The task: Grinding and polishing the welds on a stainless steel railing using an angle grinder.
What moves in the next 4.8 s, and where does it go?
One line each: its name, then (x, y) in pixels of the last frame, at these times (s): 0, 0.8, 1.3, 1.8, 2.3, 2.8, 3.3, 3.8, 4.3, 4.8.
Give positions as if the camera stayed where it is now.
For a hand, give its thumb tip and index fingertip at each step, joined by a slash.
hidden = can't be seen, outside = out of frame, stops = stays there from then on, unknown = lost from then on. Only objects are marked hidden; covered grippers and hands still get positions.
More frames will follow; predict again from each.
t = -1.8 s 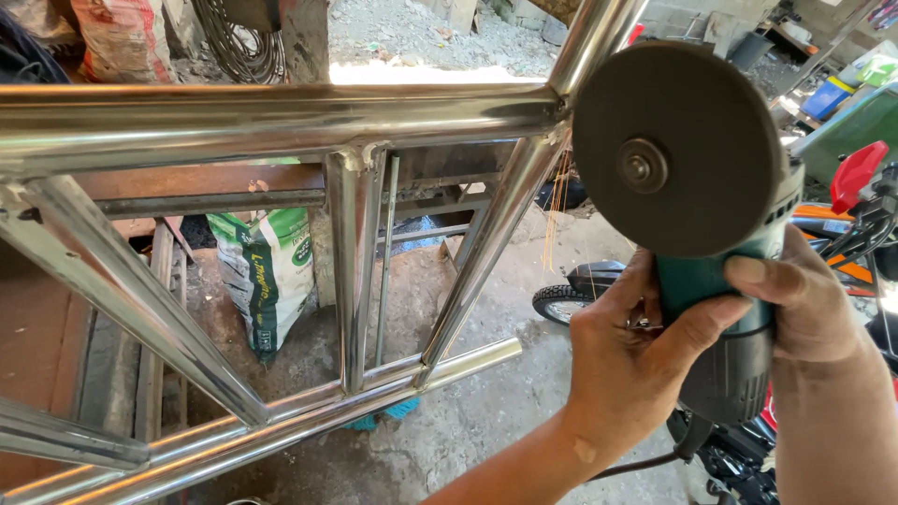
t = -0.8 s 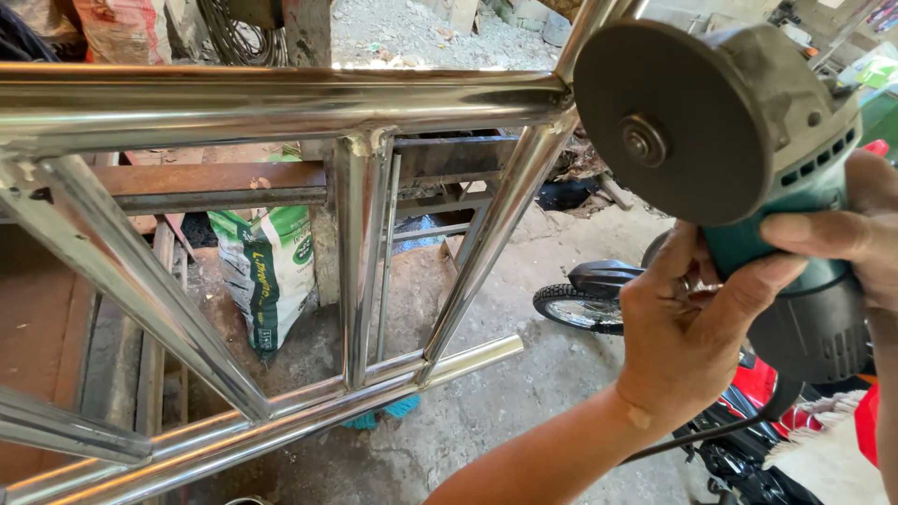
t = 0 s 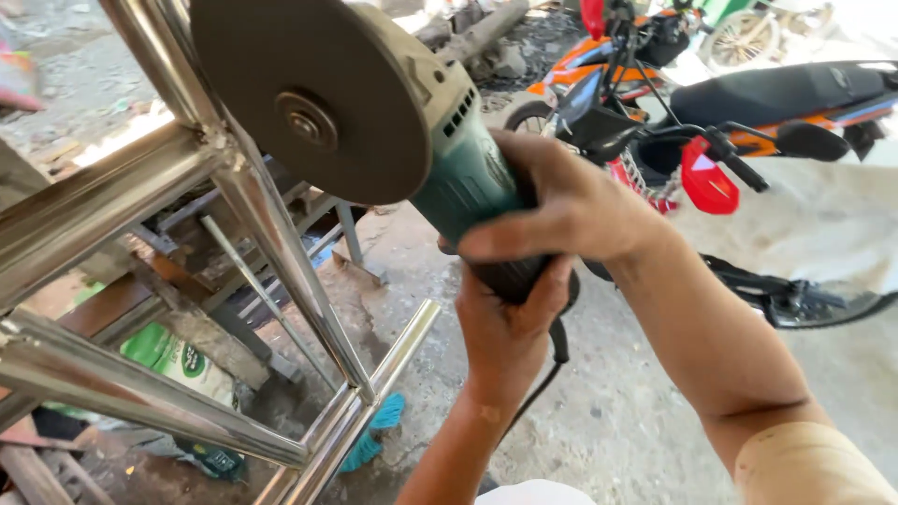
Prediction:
teal angle grinder with polishing disc: (442, 161) (601, 102) (601, 93) (593, 90) (588, 90) (583, 87) (584, 85) (590, 90) (600, 88) (592, 93)
left hand: (563, 272)/(529, 247) (604, 163)/(605, 128) (601, 160)/(603, 115) (592, 156)/(592, 111) (589, 152)/(590, 106) (587, 150)/(594, 107) (589, 152)/(594, 109) stops
right hand: (475, 248)/(440, 180) (597, 162)/(635, 98) (594, 154)/(625, 87) (590, 148)/(620, 79) (591, 155)/(611, 69) (593, 152)/(615, 72) (596, 152)/(626, 64) (596, 154)/(626, 78) stops

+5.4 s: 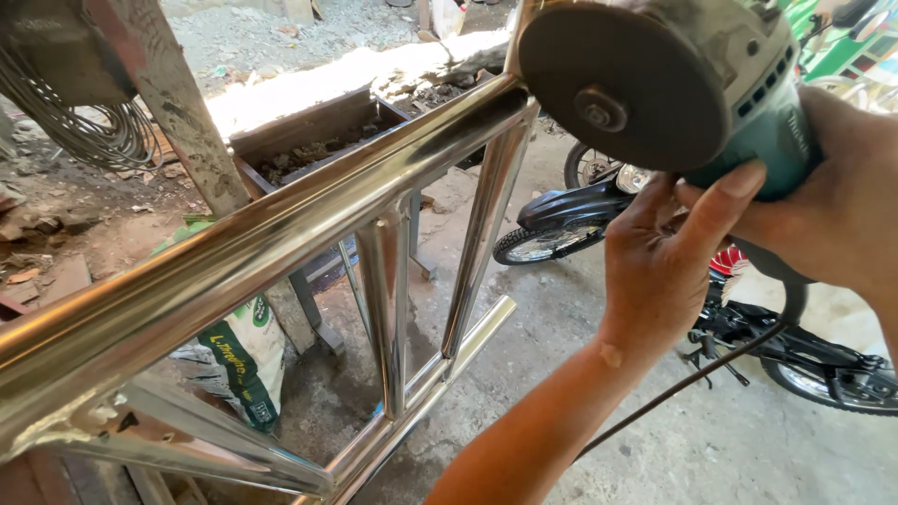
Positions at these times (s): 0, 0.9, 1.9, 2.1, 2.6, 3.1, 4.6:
teal angle grinder with polishing disc: (730, 133) (655, 134) (592, 145) (584, 151) (571, 160) (583, 197) (557, 226)
left hand: (739, 193)/(733, 152) (675, 188)/(660, 152) (616, 202)/(600, 175) (607, 209)/(592, 178) (601, 214)/(580, 181) (579, 317)/(537, 293) (551, 267)/(551, 232)
right hand: (702, 191)/(749, 126) (633, 188)/(674, 116) (571, 204)/(602, 153) (559, 209)/(590, 161) (551, 217)/(573, 165) (557, 257)/(553, 227) (522, 297)/(558, 243)

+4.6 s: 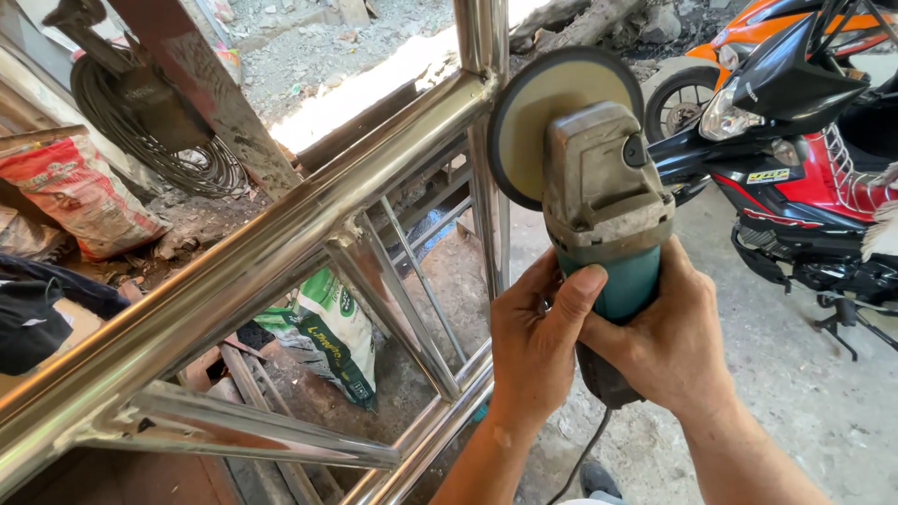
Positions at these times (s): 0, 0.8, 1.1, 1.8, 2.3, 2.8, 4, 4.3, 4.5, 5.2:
teal angle grinder with polishing disc: (603, 231) (584, 238) (582, 242) (573, 268) (567, 277) (550, 267) (594, 226) (616, 217) (618, 223) (632, 205)
left hand: (593, 277)/(598, 238) (562, 280)/(581, 247) (553, 282)/(575, 248) (538, 306)/(567, 274) (528, 312)/(558, 280) (502, 304)/(547, 283) (562, 280)/(585, 246) (598, 276)/(580, 216) (608, 288)/(575, 219) (619, 283)/(583, 209)
right hand: (577, 305)/(611, 247) (555, 311)/(602, 251) (553, 317)/(608, 264) (558, 358)/(603, 305) (552, 370)/(599, 301) (534, 369)/(586, 281) (592, 307)/(632, 223) (611, 298)/(642, 227) (612, 302)/(645, 235) (619, 289)/(656, 209)

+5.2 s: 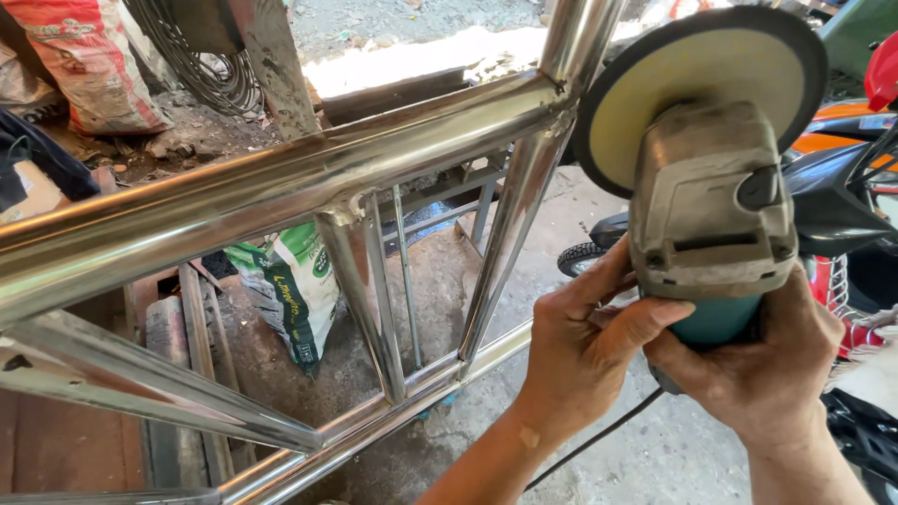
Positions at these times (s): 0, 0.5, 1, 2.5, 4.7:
teal angle grinder with polishing disc: (711, 238) (715, 227) (766, 202) (764, 188) (689, 217)
left hand: (680, 320)/(658, 227) (671, 311)/(660, 220) (680, 286)/(698, 232) (658, 266)/(700, 229) (634, 289)/(632, 201)
right hand: (654, 317)/(727, 248) (664, 302)/(757, 235) (815, 259)/(745, 232) (753, 311)/(755, 294) (640, 301)/(691, 206)

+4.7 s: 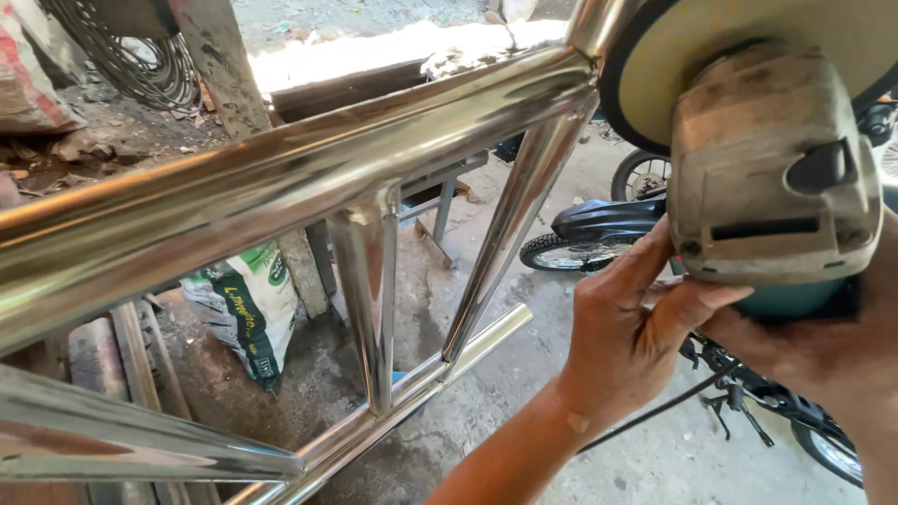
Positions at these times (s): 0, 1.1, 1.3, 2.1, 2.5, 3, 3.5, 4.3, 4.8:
teal angle grinder with polishing disc: (772, 217) (668, 253) (662, 289) (533, 359) (474, 351) (475, 353) (472, 348) (470, 353) (474, 359)
left hand: (729, 299)/(711, 200) (641, 309)/(595, 284) (415, 186)/(236, 179) (379, 461)/(398, 481) (498, 446)/(446, 404) (489, 443)/(449, 401) (493, 443)/(443, 405) (487, 447)/(444, 407) (498, 449)/(455, 411)
right hand: (695, 307)/(760, 205) (651, 320)/(656, 291) (644, 344)/(650, 295) (547, 452)/(538, 368) (493, 446)/(468, 373) (487, 452)/(465, 371) (487, 448)/(463, 369) (485, 443)/(459, 366) (495, 437)/(464, 372)

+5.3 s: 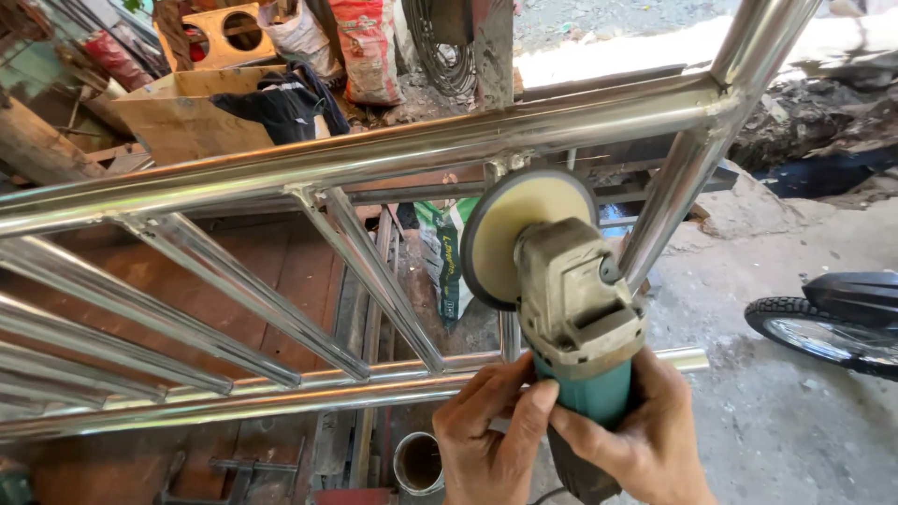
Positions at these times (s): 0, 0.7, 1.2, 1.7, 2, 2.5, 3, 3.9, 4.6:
teal angle grinder with polishing disc: (578, 337) (651, 344) (769, 378) (588, 360) (469, 317) (473, 316) (533, 337) (625, 390) (679, 479)
left hand: (549, 393)/(539, 358) (426, 274)/(380, 269) (425, 191)/(359, 154) (397, 335)/(423, 335) (455, 366)/(441, 330) (454, 366)/(437, 325) (402, 276)/(376, 246) (350, 220)/(296, 211) (345, 320)/(324, 312)
right hand: (561, 418)/(574, 350) (616, 418)/(644, 369) (744, 427)/(725, 395) (556, 422)/(585, 380) (462, 383)/(482, 328) (466, 382)/(483, 327) (501, 400)/(530, 343) (620, 427)/(606, 391) (689, 468)/(681, 427)

